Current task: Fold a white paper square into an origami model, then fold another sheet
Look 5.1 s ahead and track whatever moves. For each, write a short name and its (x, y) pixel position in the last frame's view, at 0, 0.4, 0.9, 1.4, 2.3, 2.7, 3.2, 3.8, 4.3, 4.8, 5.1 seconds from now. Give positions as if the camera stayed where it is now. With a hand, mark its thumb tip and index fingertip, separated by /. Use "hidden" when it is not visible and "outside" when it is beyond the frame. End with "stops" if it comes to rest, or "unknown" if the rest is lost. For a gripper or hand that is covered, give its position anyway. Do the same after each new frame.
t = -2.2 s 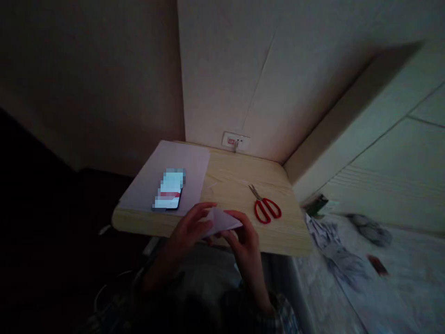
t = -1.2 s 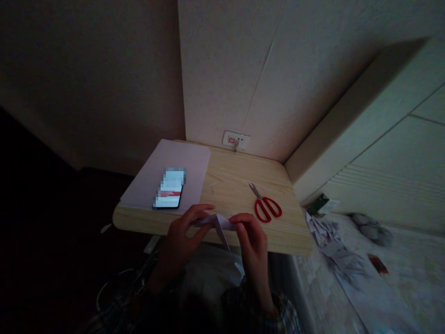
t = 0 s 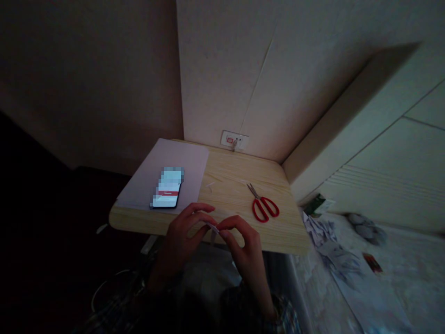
folded white origami paper: (213, 231) (211, 225) (217, 223) (216, 219) (213, 221) (216, 222) (216, 233) (209, 227) (207, 226) (210, 229) (212, 227)
left hand: (209, 223)/(214, 227) (207, 221)/(210, 204) (212, 219)/(219, 214) (213, 219)/(213, 212) (210, 230)/(209, 206) (209, 224)/(207, 221) (216, 230)/(209, 213) (214, 221)/(203, 214) (209, 219)/(203, 210) (215, 223)/(205, 218) (216, 224)/(207, 219)
right hand: (220, 228)/(218, 233) (218, 226)/(217, 232) (221, 223)/(219, 222) (213, 226)/(215, 220) (236, 222)/(228, 218) (230, 225)/(225, 227) (231, 227)/(224, 234) (231, 235)/(217, 229) (228, 239)/(217, 226) (225, 232)/(223, 235) (228, 226)/(229, 229)

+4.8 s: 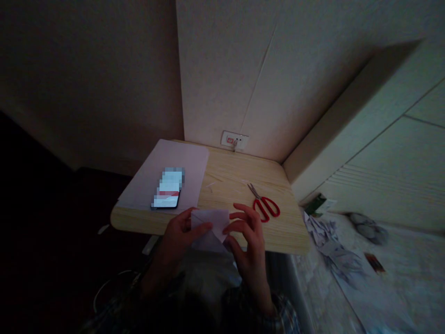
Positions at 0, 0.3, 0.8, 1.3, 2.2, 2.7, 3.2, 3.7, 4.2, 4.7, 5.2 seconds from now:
folded white origami paper: (211, 229) (213, 227) (215, 226) (215, 228) (213, 226) (214, 229) (210, 225) (212, 227) (208, 220) (206, 212) (208, 217)
left hand: (216, 223)/(206, 218) (217, 224)/(208, 219) (219, 230)/(209, 224) (217, 228)/(208, 223) (217, 229)/(209, 221) (218, 234)/(212, 222) (215, 226)/(209, 218) (214, 228)/(210, 211) (210, 222)/(198, 196) (210, 218)/(197, 199) (213, 221)/(201, 205)
right hand: (226, 232)/(224, 235) (228, 225)/(230, 229) (232, 224)/(232, 231) (229, 223)/(234, 222) (224, 224)/(226, 230) (228, 224)/(234, 238) (219, 226)/(227, 241) (224, 225)/(223, 236) (217, 228)/(222, 232) (214, 230)/(222, 241) (225, 225)/(226, 223)

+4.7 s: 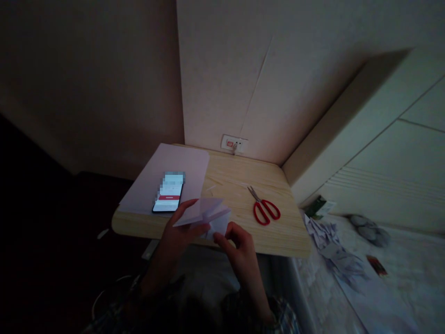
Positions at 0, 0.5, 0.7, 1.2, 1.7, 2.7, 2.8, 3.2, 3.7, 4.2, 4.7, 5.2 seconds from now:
folded white origami paper: (207, 216) (209, 221) (211, 222) (210, 225) (208, 223) (207, 218) (209, 218) (208, 219) (204, 217) (204, 218) (205, 216) (208, 224)
left hand: (211, 222)/(198, 203) (214, 225)/(201, 210) (215, 227)/(209, 214) (214, 226)/(210, 212) (213, 226)/(200, 207) (215, 225)/(207, 210) (216, 224)/(208, 210) (214, 226)/(205, 209) (211, 223)/(202, 206) (216, 225)/(207, 209) (213, 222)/(207, 211) (217, 229)/(205, 210)
right hand: (215, 235)/(223, 245) (226, 230)/(227, 227) (225, 232)/(223, 231) (226, 237)/(218, 240) (223, 235)/(220, 238) (218, 232)/(223, 235) (218, 232)/(223, 235) (217, 233)/(224, 235) (218, 230)/(221, 240) (219, 231)/(220, 242) (215, 233)/(219, 246) (219, 233)/(220, 240)

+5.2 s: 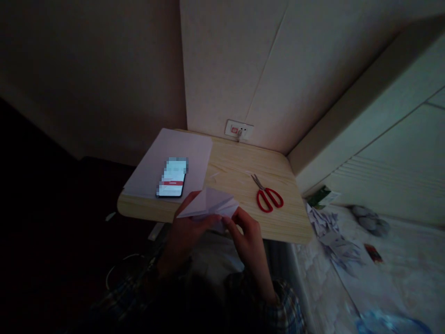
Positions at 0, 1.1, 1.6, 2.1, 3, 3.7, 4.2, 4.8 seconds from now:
folded white origami paper: (211, 208) (218, 214) (211, 239) (216, 238) (220, 223) (212, 230) (204, 216) (209, 218)
left hand: (220, 213)/(208, 195) (216, 229)/(214, 192) (172, 224)/(212, 201) (215, 248)/(217, 220) (225, 225)/(221, 215) (219, 230)/(213, 223) (209, 212)/(202, 207) (212, 217)/(207, 204)
right hand: (222, 217)/(223, 224) (228, 219)/(230, 230) (230, 233)/(232, 242) (224, 234)/(230, 243) (228, 215)/(232, 223) (222, 213)/(220, 222) (221, 221)/(232, 214) (225, 218)/(227, 220)

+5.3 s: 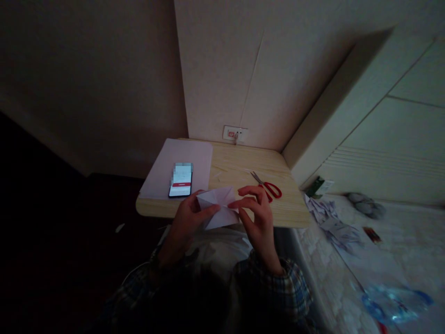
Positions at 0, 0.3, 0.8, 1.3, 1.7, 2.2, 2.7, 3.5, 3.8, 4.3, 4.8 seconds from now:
folded white origami paper: (219, 206) (217, 205) (216, 206) (215, 202) (214, 202) (215, 204) (214, 206) (215, 204) (215, 207) (212, 214) (212, 211)
left hand: (223, 205)/(214, 197) (220, 202)/(211, 195) (219, 203)/(211, 197) (219, 202)/(207, 195) (218, 202)/(206, 195) (219, 206)/(206, 194) (222, 208)/(210, 196) (219, 206)/(207, 195) (217, 209)/(208, 194) (213, 216)/(209, 202) (215, 213)/(209, 207)
right hand: (237, 206)/(228, 207) (236, 206)/(227, 209) (235, 208)/(226, 210) (228, 206)/(232, 201) (229, 203)/(227, 208) (231, 204)/(232, 212) (226, 203)/(228, 211) (228, 203)/(227, 215) (229, 205)/(227, 212) (223, 211)/(220, 219) (227, 204)/(223, 213)

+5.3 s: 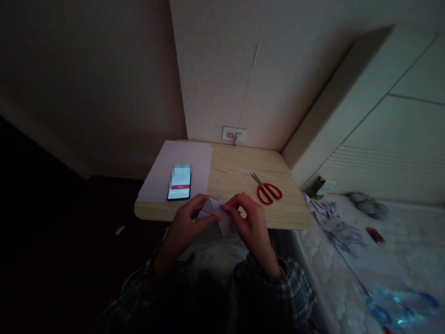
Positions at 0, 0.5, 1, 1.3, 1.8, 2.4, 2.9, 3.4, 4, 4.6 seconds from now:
folded white origami paper: (216, 214) (214, 211) (222, 212) (220, 203) (222, 174) (224, 172) (229, 176) (231, 182) (235, 178) (234, 187)
left hand: (221, 215)/(217, 204) (217, 208)/(212, 200) (227, 211)/(219, 204) (224, 196)/(218, 192) (228, 168)/(220, 166) (227, 168)/(217, 164) (237, 178)/(223, 174) (241, 180)/(233, 179) (242, 180)/(232, 176) (243, 187)/(240, 184)
right hand: (224, 203)/(226, 214) (229, 202)/(225, 205) (237, 194)/(233, 206) (244, 206)/(241, 186) (249, 188)/(240, 170) (245, 177)/(240, 181) (244, 168)/(243, 176) (238, 174)/(239, 178) (245, 171)/(250, 179) (246, 172)/(251, 177)

